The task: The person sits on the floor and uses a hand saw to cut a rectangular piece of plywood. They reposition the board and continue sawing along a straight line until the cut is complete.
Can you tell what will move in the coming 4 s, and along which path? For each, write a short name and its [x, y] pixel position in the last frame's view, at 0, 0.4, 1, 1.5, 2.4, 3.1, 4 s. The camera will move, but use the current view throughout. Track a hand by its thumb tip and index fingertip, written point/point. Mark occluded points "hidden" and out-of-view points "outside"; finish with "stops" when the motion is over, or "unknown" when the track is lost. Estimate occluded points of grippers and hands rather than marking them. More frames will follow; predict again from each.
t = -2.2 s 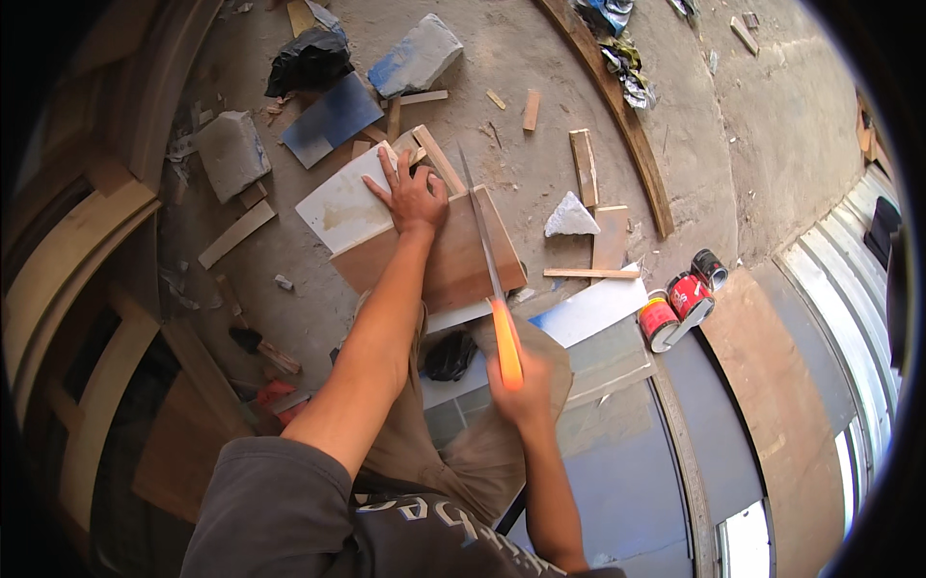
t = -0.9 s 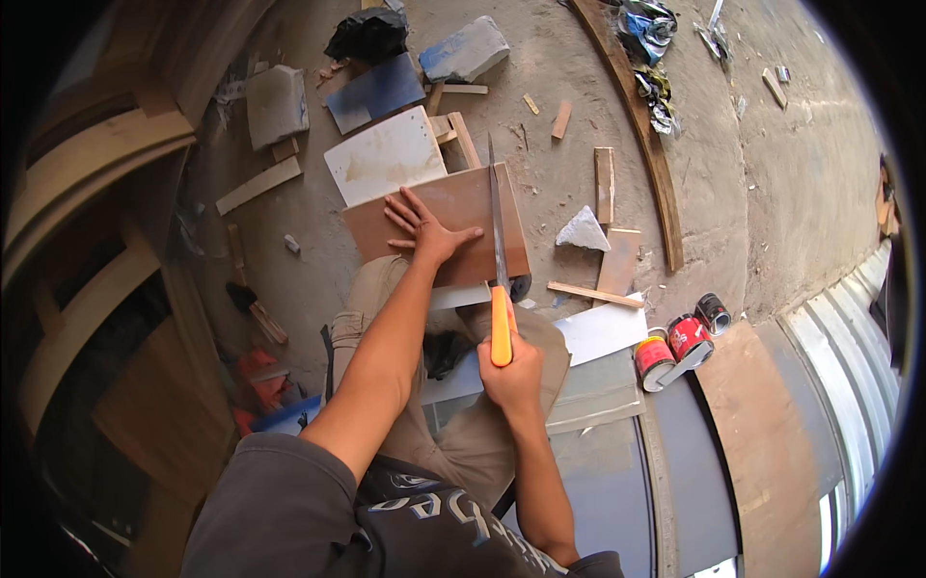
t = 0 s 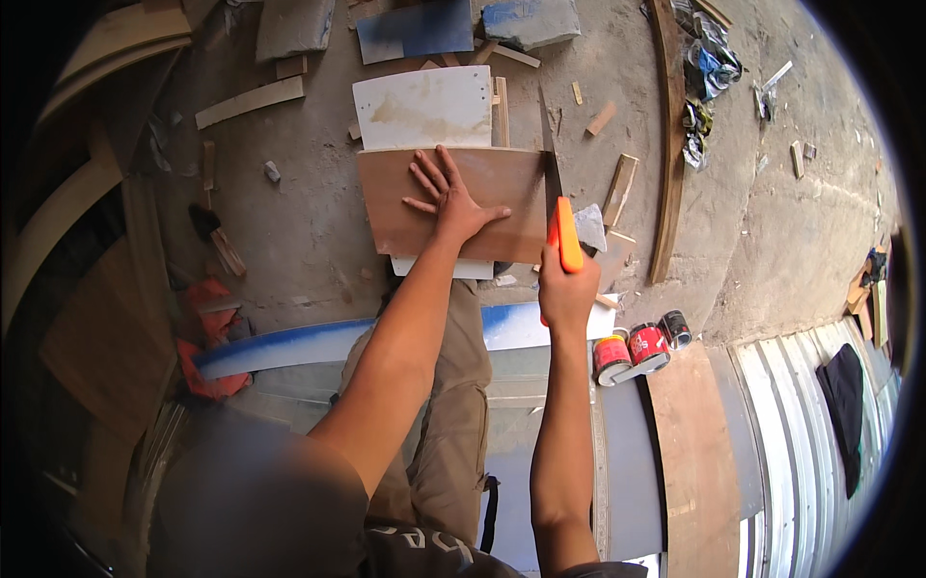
hand saw with orange handle: [560, 202] [561, 206] [549, 243] [547, 269] [557, 189] [612, 213] [553, 200]
right hand: [548, 248]/[547, 267] [551, 254]/[551, 272] [532, 302]/[535, 317] [528, 326]/[531, 335] [539, 224]/[541, 242] [591, 218]/[595, 217] [534, 232]/[540, 230]

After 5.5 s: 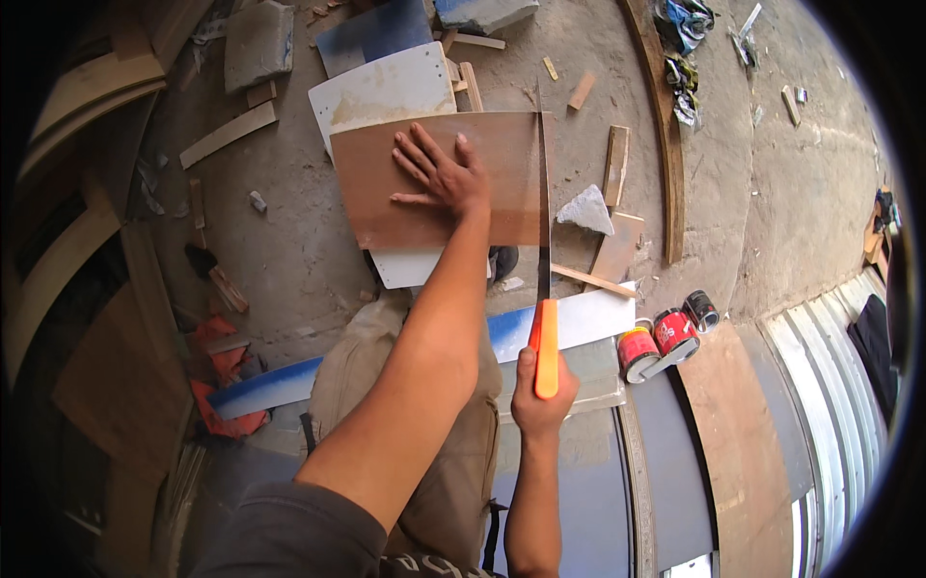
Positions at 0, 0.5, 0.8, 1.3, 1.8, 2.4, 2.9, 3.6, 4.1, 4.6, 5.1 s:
hand saw with orange handle: [546, 275] [561, 280] [562, 197] [559, 194] [557, 165] [555, 199] [556, 212] [552, 296] [550, 283] [555, 303] [545, 290]
right hand: [521, 347]/[528, 362] [537, 375]/[545, 379] [547, 251]/[549, 268] [541, 243]/[543, 265] [540, 203]/[545, 223] [538, 252]/[540, 266] [539, 266]/[545, 280] [534, 381]/[538, 382] [528, 359]/[531, 357] [535, 383]/[536, 387] [523, 373]/[527, 382]

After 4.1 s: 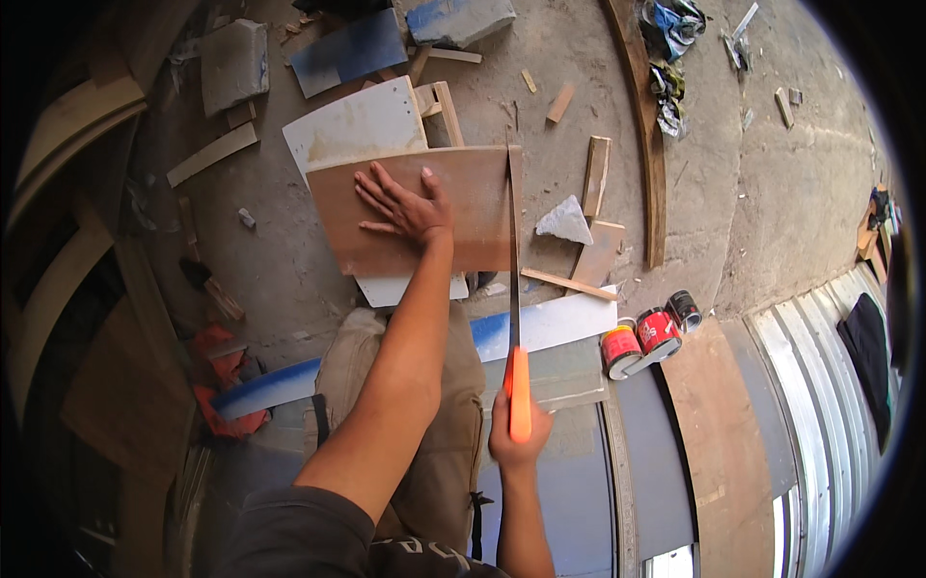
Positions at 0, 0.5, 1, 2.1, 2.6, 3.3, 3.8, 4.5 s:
hand saw with orange handle: [517, 315] [520, 335] [512, 321] [518, 224] [522, 163] [519, 163] [521, 177] [507, 184]
brown rectangular plywood board: [418, 210] [419, 210] [418, 208] hidden [422, 207] [419, 206] [420, 200] [413, 181]
right hand: [495, 384]/[498, 382] [500, 408]/[502, 411] [490, 398]/[494, 405] [498, 266]/[506, 286] [502, 200]/[510, 222] [503, 194]/[508, 214] [503, 196]/[508, 210] [495, 200]/[495, 210]

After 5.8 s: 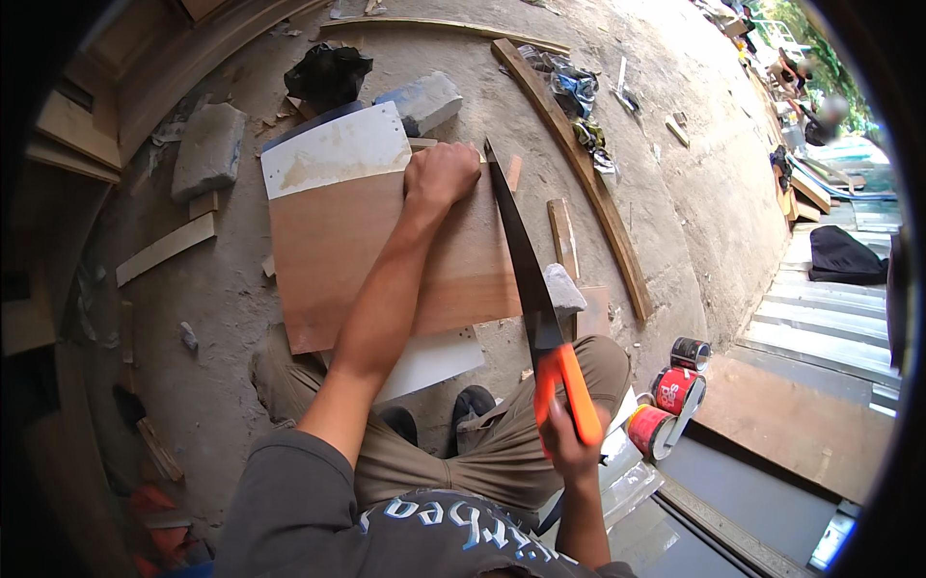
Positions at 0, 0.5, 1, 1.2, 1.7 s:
hand saw with orange handle: [538, 315] [535, 299] [521, 241] [544, 320] [539, 316]
right hand: [549, 407]/[547, 415] [543, 384]/[544, 402] [522, 304]/[526, 318] [555, 398]/[552, 413] [544, 402]/[544, 415]

